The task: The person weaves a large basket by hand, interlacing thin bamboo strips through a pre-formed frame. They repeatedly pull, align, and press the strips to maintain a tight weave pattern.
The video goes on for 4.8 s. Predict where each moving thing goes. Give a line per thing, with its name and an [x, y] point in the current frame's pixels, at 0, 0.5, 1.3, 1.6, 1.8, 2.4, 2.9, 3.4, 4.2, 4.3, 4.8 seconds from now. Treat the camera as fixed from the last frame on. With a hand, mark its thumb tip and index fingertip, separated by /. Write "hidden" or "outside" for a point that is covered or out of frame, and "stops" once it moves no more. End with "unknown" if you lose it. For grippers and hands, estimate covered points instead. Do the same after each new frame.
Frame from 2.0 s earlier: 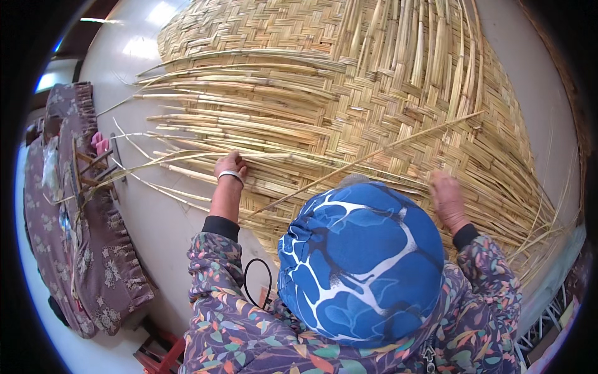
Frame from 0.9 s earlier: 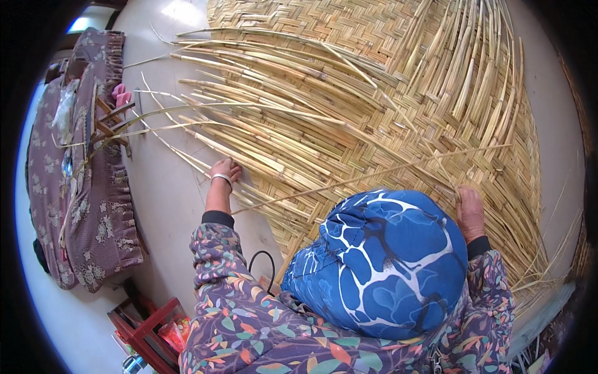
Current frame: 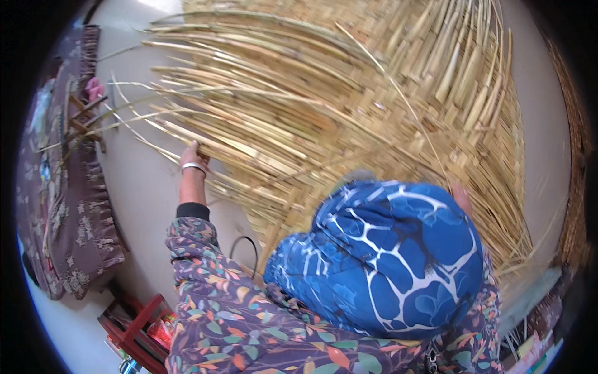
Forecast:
wide split bamboo strip: hidden [213, 157] [127, 78] [376, 40] [475, 55] [486, 102] [488, 116] [486, 125] [479, 143] [477, 143] [471, 143]
left hand: [194, 141]/[197, 142] [147, 132]/[157, 125] [131, 79]/[146, 68] [356, 98]/[365, 103] [347, 106]/[348, 112] [341, 106]/[344, 113] [371, 108]/[374, 105] [432, 92]/[440, 76] [438, 158]/[431, 155] [438, 162]/[431, 159] [436, 174]/[430, 169]
right hand: [447, 193]/[448, 187] [440, 193]/[443, 190] [435, 190]/[443, 180] [452, 81]/[410, 67] [454, 62]/[419, 60] [464, 102]/[443, 108] [473, 115]/[451, 117] [438, 127]/[420, 111] [455, 152]/[448, 150] [453, 154]/[446, 149] [453, 161]/[447, 154]

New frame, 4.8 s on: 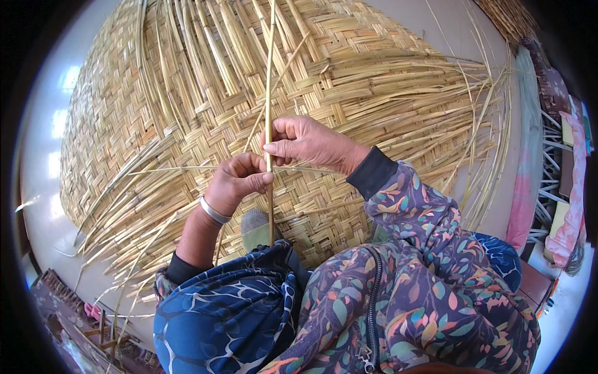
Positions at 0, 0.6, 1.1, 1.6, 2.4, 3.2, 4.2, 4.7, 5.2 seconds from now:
wide split bamboo strip: [268, 105] [269, 112] [276, 110] [278, 108] [279, 111] [287, 114] [292, 104] [281, 108] [287, 109]
left hand: [272, 175]/[267, 174] [278, 184]/[274, 181] [282, 188]/[280, 179] [285, 183]/[276, 176] [275, 174]/[274, 168] [274, 173]/[272, 167] [273, 163]/[265, 149] [267, 156]/[278, 158] [276, 166]/[280, 170]
right hand: [266, 150]/[260, 148] [270, 160]/[264, 157] [277, 157]/[270, 150] [277, 152]/[273, 150] [274, 158]/[272, 153] [274, 157]/[276, 156] [272, 137]/[279, 141] [274, 143]/[275, 143] [276, 143]/[280, 145]

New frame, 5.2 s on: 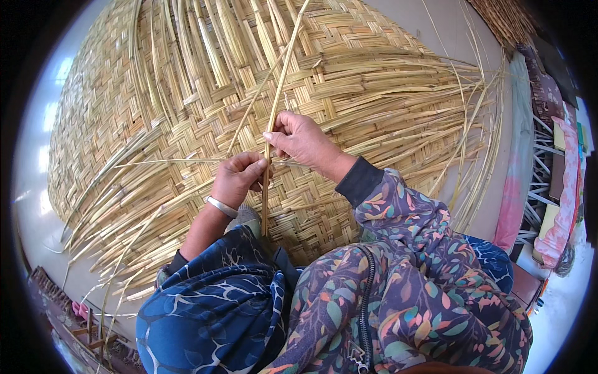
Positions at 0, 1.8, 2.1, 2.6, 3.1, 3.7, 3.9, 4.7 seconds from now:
wide split bamboo strip: [277, 101] [291, 102] [291, 103] [294, 102] [306, 100] [320, 110] [325, 106] [329, 106]
left hand: [263, 159]/[268, 164] [254, 150]/[260, 158] [262, 156]/[263, 162] [265, 166]/[270, 175] [270, 175]/[278, 183] [261, 198]/[267, 206] [252, 202]/[257, 212] [242, 207]/[246, 216]
right hand: [264, 136]/[269, 138] [262, 141]/[265, 142] [267, 144]/[271, 147] [275, 130]/[274, 130] [294, 113]/[293, 112] [332, 83]/[336, 83] [341, 76]/[345, 76] [359, 66]/[361, 66]

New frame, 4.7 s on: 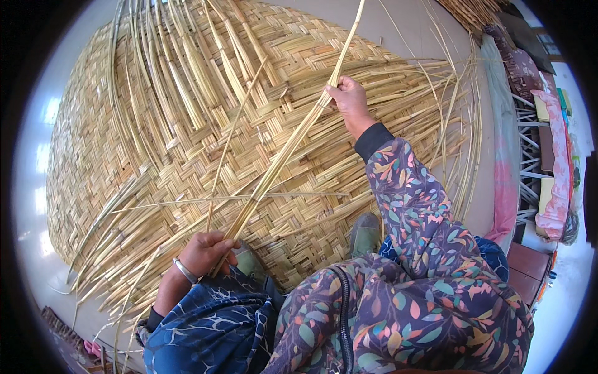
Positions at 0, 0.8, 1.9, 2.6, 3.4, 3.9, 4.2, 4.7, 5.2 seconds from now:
wide split bamboo strip: [299, 134] [296, 121] [275, 77] [261, 86] [251, 80] [287, 79] [310, 77] [262, 87] [262, 87]
left hand: [231, 242]/[236, 249] [203, 228]/[206, 234] [201, 93]/[200, 91] [214, 74]/[205, 86] [214, 79]/[213, 81] [184, 93]/[186, 86] [188, 133]/[187, 126] [174, 144]/[173, 139] [169, 108]/[171, 111]
right hand: [325, 87]/[328, 86] [374, 54]/[371, 58] [243, 81]/[247, 83] [246, 81]/[244, 88] [242, 78]/[239, 84] [237, 89]/[242, 92] [252, 100]/[251, 101] [208, 129]/[205, 123] [197, 128]/[201, 124]

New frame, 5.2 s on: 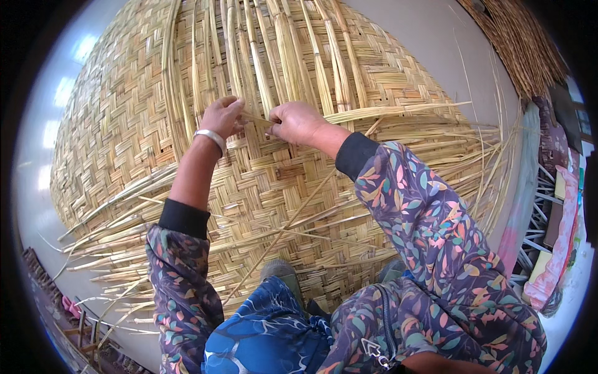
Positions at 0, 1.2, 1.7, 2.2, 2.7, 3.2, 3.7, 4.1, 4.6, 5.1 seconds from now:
wide split bamboo strip: [350, 115] [365, 113] [360, 114] [354, 115] [353, 115] [358, 115] [354, 115] [363, 115] [390, 112] [376, 81]
left hand: [243, 98]/[239, 100] [251, 108]/[249, 114] [248, 113]/[248, 117] [245, 126]/[243, 117] [250, 141]/[242, 133] [263, 137]/[245, 138] [259, 121]/[242, 130] [259, 118]/[239, 129] [336, 122]/[339, 106] [343, 114]/[335, 110]
right hand: [270, 133]/[274, 128] [268, 119]/[274, 124] [269, 129]/[268, 125] [272, 132]/[270, 128] [258, 105]/[261, 91] [250, 107]/[255, 102] [255, 107]/[255, 100] [289, 121]/[291, 120] [328, 217]/[335, 209] [352, 89]/[348, 88]

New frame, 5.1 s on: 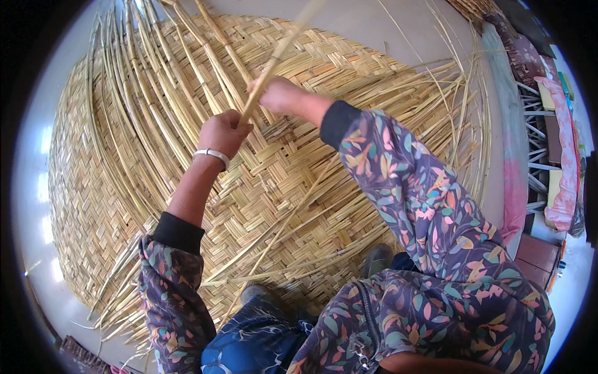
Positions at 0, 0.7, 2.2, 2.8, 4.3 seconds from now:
wide split bamboo strip: [263, 79] [204, 97] [280, 116] [273, 122] hidden
flat bamboo strip: hidden hidden hidden [258, 228] [159, 315]
left hand: [249, 129]/[243, 127] [235, 123]/[237, 124] [249, 135]/[238, 124] [225, 257]/[221, 257] [104, 359]/[100, 350]
right hand: [249, 98]/[248, 99] [221, 97]/[227, 100] [289, 127]/[288, 122] [300, 196]/[296, 193] [251, 205]/[243, 204]

